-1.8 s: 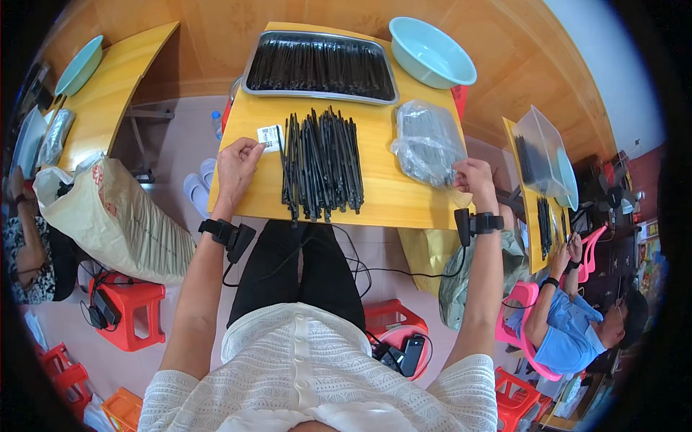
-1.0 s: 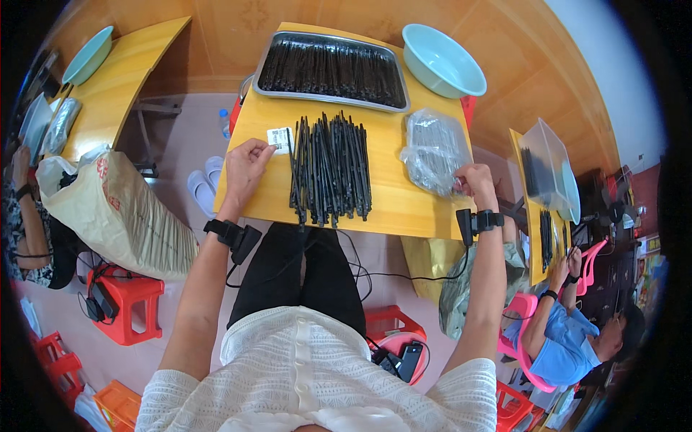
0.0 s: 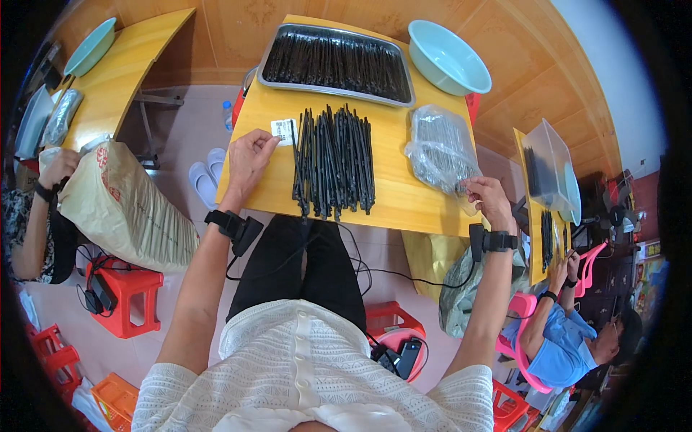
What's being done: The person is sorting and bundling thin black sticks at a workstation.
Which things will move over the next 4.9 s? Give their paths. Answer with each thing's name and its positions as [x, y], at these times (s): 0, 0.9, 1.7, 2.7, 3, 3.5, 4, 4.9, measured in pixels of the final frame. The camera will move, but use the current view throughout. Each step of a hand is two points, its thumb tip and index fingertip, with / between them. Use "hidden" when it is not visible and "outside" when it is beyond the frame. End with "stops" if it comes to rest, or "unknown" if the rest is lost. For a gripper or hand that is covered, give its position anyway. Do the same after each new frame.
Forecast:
black hinged umbrella rib: hidden [300, 164] [290, 169] [328, 170] [335, 166] stops
thin silver wire: hidden hidden [399, 217] [388, 208] [373, 194] [358, 193] [357, 194] [360, 179]
left hand: [276, 140]/[270, 144] [302, 179]/[290, 180] [280, 194]/[277, 196] [328, 232]/[327, 220] [337, 239]/[336, 217] [339, 237]/[337, 207] [339, 238]/[335, 207] [340, 243]/[335, 208]
right hand: [468, 184]/[466, 187] [462, 235]/[459, 236] [406, 230]/[401, 231] [393, 204]/[393, 199] [380, 196]/[380, 190] [363, 200]/[361, 191] [362, 202]/[358, 191] [359, 199]/[355, 193]

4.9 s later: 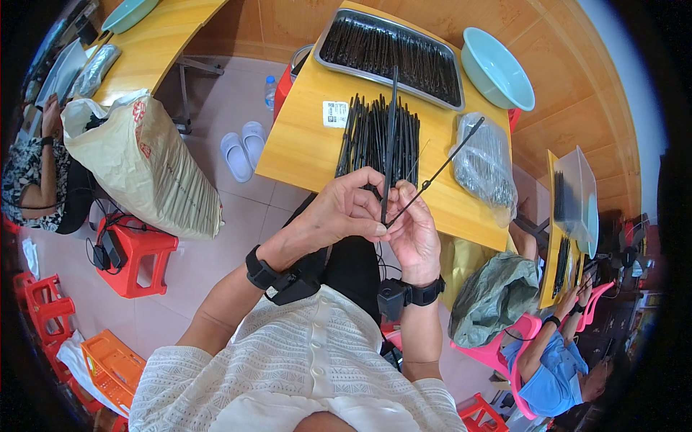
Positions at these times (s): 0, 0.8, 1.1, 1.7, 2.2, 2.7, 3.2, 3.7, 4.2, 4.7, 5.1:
black hinged umbrella rib: [389, 158] [378, 162] [377, 164] [361, 166] [376, 173] [382, 172] [375, 167] [377, 165] [379, 163] [383, 164] [386, 163]
thin silver wire: [410, 173] [419, 173] [414, 167] [398, 161] [407, 181] [404, 178] [401, 177] [399, 175] [399, 172] stops
left hand: [383, 233]/[383, 197] [385, 215]/[385, 209] [380, 215]/[375, 211] [372, 204]/[369, 203] [375, 209]/[371, 206] [372, 205]/[368, 204] [367, 198]/[366, 197] [366, 198]/[366, 195] [359, 200]/[360, 198] stops
right hand: [406, 193]/[403, 186] [404, 194]/[406, 187] [401, 187]/[400, 178] [399, 179]/[413, 164] [409, 175]/[410, 167] [407, 173]/[407, 170] [403, 172]/[406, 167] [403, 173]/[405, 168] [402, 172]/[405, 165] [398, 172]/[407, 153] [399, 175]/[408, 154]

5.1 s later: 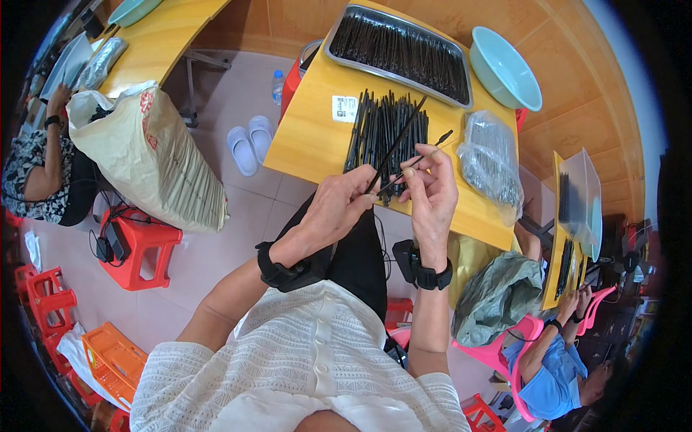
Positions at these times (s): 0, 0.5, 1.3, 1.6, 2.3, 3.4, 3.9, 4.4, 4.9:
black hinged umbrella rib: [396, 158] [397, 161] [399, 160] [397, 161] [364, 126] [460, 75] [466, 79] [465, 77] [458, 74]
left hand: [369, 198]/[365, 195] [369, 200]/[363, 194] [376, 192]/[363, 193] [374, 193]/[370, 194] [377, 158]/[371, 163] [343, 134]/[340, 128] [345, 132]/[342, 130] [341, 128]/[337, 128] [341, 128]/[336, 128]
right hand: [408, 170]/[417, 149] [404, 171]/[415, 150] [397, 177]/[404, 159] [395, 179]/[410, 147] [377, 179]/[385, 161] [461, 85]/[468, 90] [468, 84]/[469, 82] [466, 89]/[468, 87] [452, 87]/[455, 84]

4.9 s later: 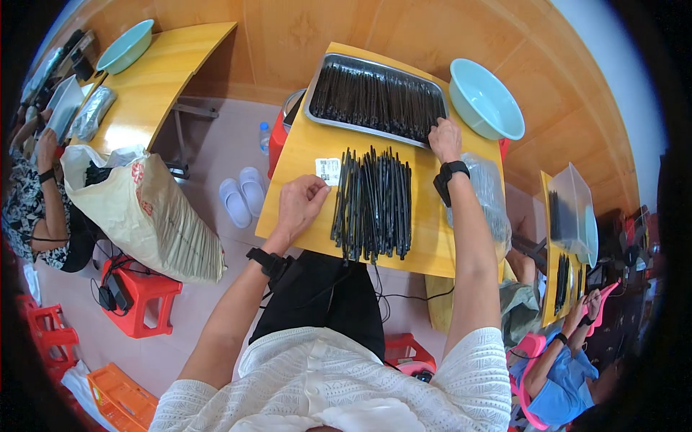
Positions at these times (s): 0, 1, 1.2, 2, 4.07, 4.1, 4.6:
left hand: [326, 188]/[321, 188] [321, 186]/[318, 186] [319, 185]/[317, 186] [320, 185]/[319, 185] [328, 209]/[325, 203] [331, 214]/[327, 207] [344, 240]/[332, 241]
right hand: [434, 128]/[436, 125] [502, 239]/[500, 240] [485, 230]/[489, 227] [484, 217]/[485, 217] [495, 302]/[494, 302] [493, 301]/[492, 302] [484, 322]/[482, 324]

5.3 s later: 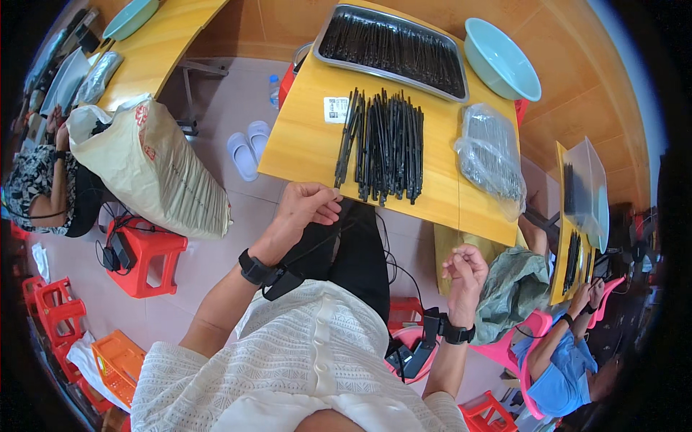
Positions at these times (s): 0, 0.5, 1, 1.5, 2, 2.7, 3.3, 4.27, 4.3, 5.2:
black hinged umbrella rib: [346, 146] [331, 154] [366, 148] [388, 150] [392, 144] [369, 137] [386, 148] [374, 141] stops
thin silver wire: [460, 221] [405, 153] [394, 160] [394, 166] [397, 169] [403, 180] [418, 168] [416, 181] [416, 181] [399, 183]
left hand: [332, 189]/[338, 200] [312, 202]/[319, 214] [340, 208]/[347, 210] [366, 207]/[371, 205] [364, 199]/[369, 194] [350, 201]/[360, 198] [359, 209]/[370, 205] [365, 209]/[370, 200] [366, 209]/[370, 200] [367, 217]/[377, 185]
right hand: [458, 255]/[457, 251] [387, 191]/[385, 190] [377, 172]/[378, 171] [378, 177]/[381, 172] [388, 177]/[393, 173] [403, 187]/[409, 182] [378, 204]/[381, 194] [416, 179]/[415, 174] [416, 178]/[414, 174] [398, 183]/[394, 180]

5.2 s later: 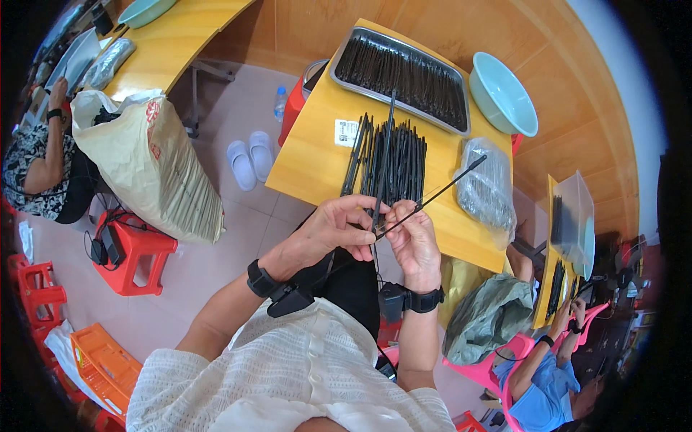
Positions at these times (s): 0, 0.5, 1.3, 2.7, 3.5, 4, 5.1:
black hinged umbrella rib: [384, 171] [387, 170] [386, 177] [373, 200] [380, 202] [387, 197] [392, 205]
thin silver wire: [402, 208] [401, 210] [419, 213] [413, 196] [412, 202] [417, 198] [401, 208]
left hand: [372, 239]/[383, 209] [374, 240]/[385, 211] [374, 234]/[373, 221] [370, 231]/[370, 230] [369, 236]/[365, 234] stops
right hand: [401, 209]/[397, 206] [399, 210]/[395, 206] [400, 210]/[402, 204] [397, 210]/[399, 202] [401, 208]/[415, 185] stops

